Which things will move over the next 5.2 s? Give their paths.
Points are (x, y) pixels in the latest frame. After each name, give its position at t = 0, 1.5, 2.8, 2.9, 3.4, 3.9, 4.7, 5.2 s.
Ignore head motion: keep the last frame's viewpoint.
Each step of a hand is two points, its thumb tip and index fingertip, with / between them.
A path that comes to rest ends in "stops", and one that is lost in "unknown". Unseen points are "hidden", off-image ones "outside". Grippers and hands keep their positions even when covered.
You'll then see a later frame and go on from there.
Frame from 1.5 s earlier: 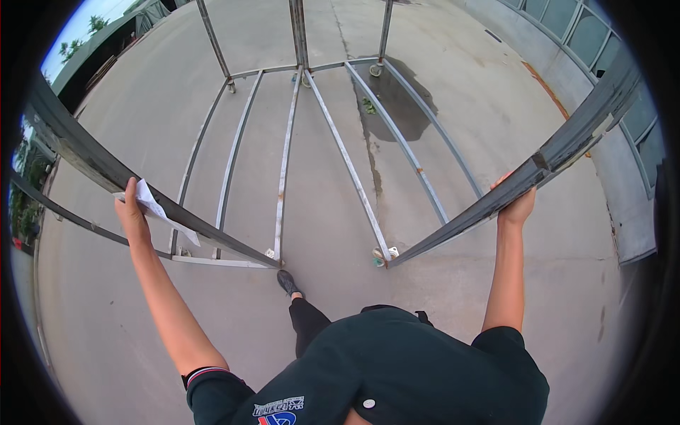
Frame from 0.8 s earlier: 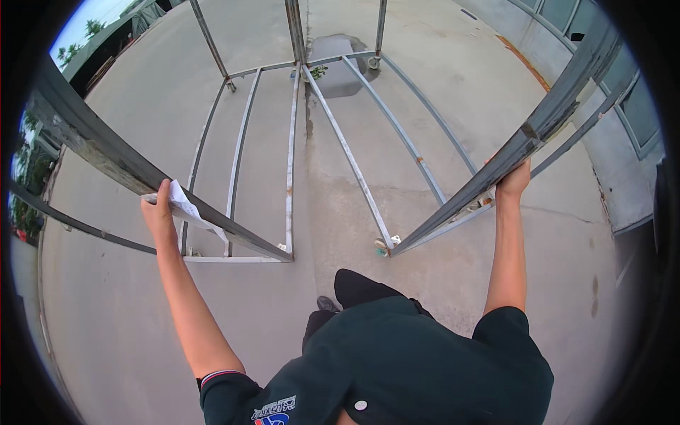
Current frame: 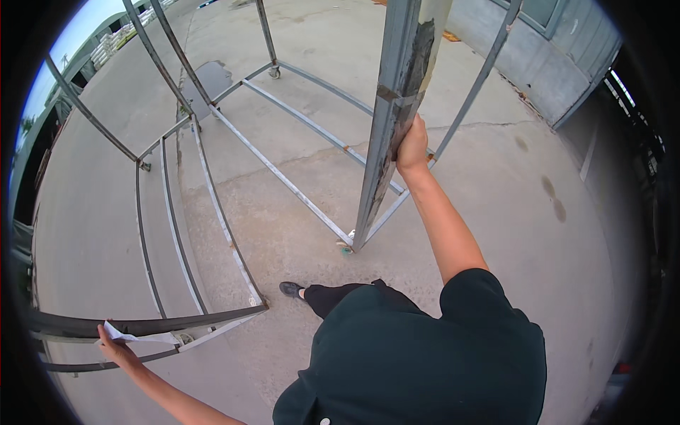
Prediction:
wheeled metal rack with paper label: (173, 223) (147, 258) (135, 280) (134, 282) (157, 251) (167, 263) (162, 305) (172, 309)
wheeled gray metal rack: (324, 133) (244, 168) (228, 183) (227, 185) (251, 167) (292, 214) (283, 316) (284, 333)
left hand: (97, 327)/(104, 320) (94, 322)/(99, 320) (96, 325)/(100, 323) (95, 326)/(99, 324) (94, 326)/(96, 315) (93, 334)/(93, 321) (111, 354)/(112, 345) (116, 361)/(117, 347)
right hand: (410, 113)/(392, 114) (394, 142)/(381, 153) (380, 133)/(362, 146) (380, 137)/(362, 151) (396, 161)/(371, 165) (433, 215)/(406, 212) (389, 321)/(364, 308) (322, 343)/(315, 331)

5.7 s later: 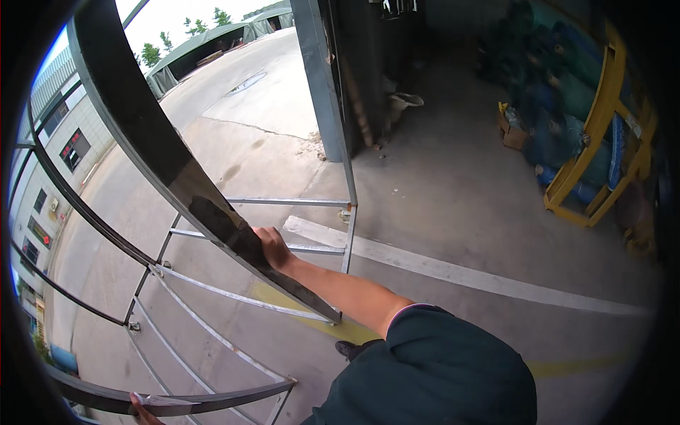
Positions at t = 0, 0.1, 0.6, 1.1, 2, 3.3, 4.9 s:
wheeled metal rack with paper label: (170, 351) (166, 353) (140, 357) (124, 361) outside hidden hidden
wheeled gray metal rack: (246, 243) (242, 246) (197, 256) (166, 262) (118, 393) outside hidden
left hand: (130, 396)/(134, 394) (131, 394)/(134, 395) (108, 392)/(113, 393) (92, 393)/(97, 393) unknown
right hand: (254, 232)/(252, 236) (253, 228)/(249, 234) (213, 225)/(209, 222) (181, 217)/(185, 219) (110, 383)/(109, 375) unknown

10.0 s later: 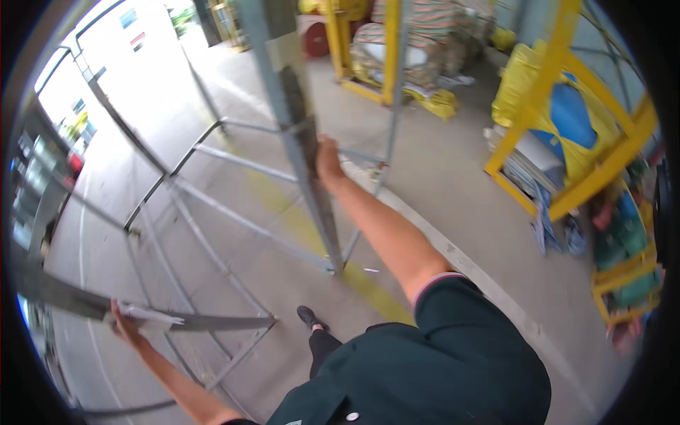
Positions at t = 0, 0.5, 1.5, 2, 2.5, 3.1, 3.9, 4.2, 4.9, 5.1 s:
wheeled metal rack with paper label: (175, 282) outside outside hidden hidden hidden hidden hidden hidden hidden
wheeled gray metal rack: (276, 173) (442, 280) hidden hidden hidden hidden hidden hidden hidden hidden
left hand: (112, 299)/(114, 296) outside unknown
right hand: (322, 133)/(315, 134) (550, 221)/(536, 225) unknown

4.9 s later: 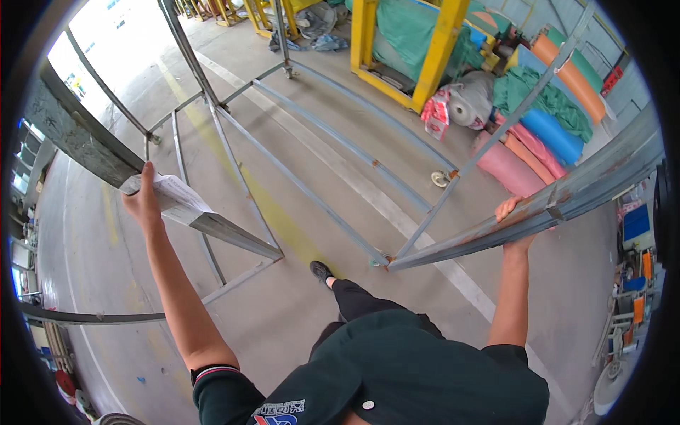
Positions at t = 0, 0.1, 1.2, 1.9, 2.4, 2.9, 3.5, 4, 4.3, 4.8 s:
wheeled metal rack with paper label: (186, 186) (203, 211) outside outside outside outside (337, 362) stops
wheeled gray metal rack: (345, 143) (380, 172) (508, 390) (523, 417) (523, 403) (537, 388) (580, 392) (600, 368) (611, 357) (625, 337)
left hand: (150, 166)/(144, 168) (157, 187)/(150, 188) outside outside outside outside outside (559, 400)/(557, 400) (592, 378)/(590, 377) (591, 381)/(588, 382)
right hand: (542, 207)/(516, 208) (566, 247)/(545, 252) unknown

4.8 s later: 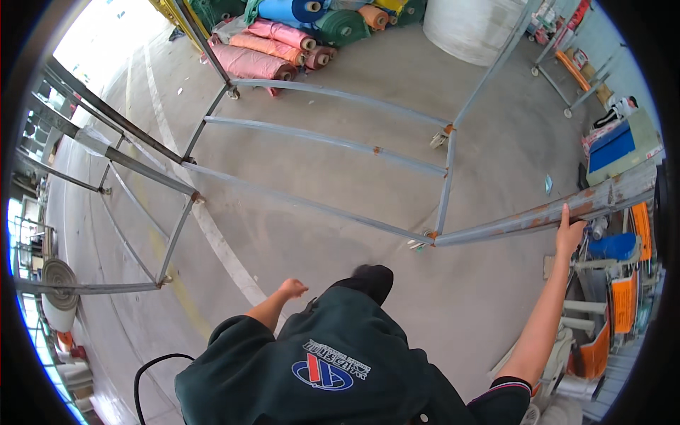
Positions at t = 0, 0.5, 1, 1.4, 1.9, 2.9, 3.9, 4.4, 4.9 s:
wheeled gray metal rack: (329, 139) (415, 92) (484, 69) (491, 58) (473, 47) (360, 90) stops
left hand: (306, 288)/(302, 289) (415, 198)/(410, 202) (455, 176)/(451, 180) (492, 152)/(487, 155) (491, 102)/(489, 106) (537, 89)/(537, 95) (504, 127)/(505, 134) (392, 141)/(394, 147) (207, 226)/(213, 230)
right hand: (566, 206)/(580, 216) (582, 140)/(591, 149) (580, 98)/(586, 105) (573, 77)/(576, 80) (559, 55)/(561, 59) (512, 36)/(512, 36) (400, 38)/(392, 40) (259, 73)/(259, 82) (144, 86)/(148, 87)

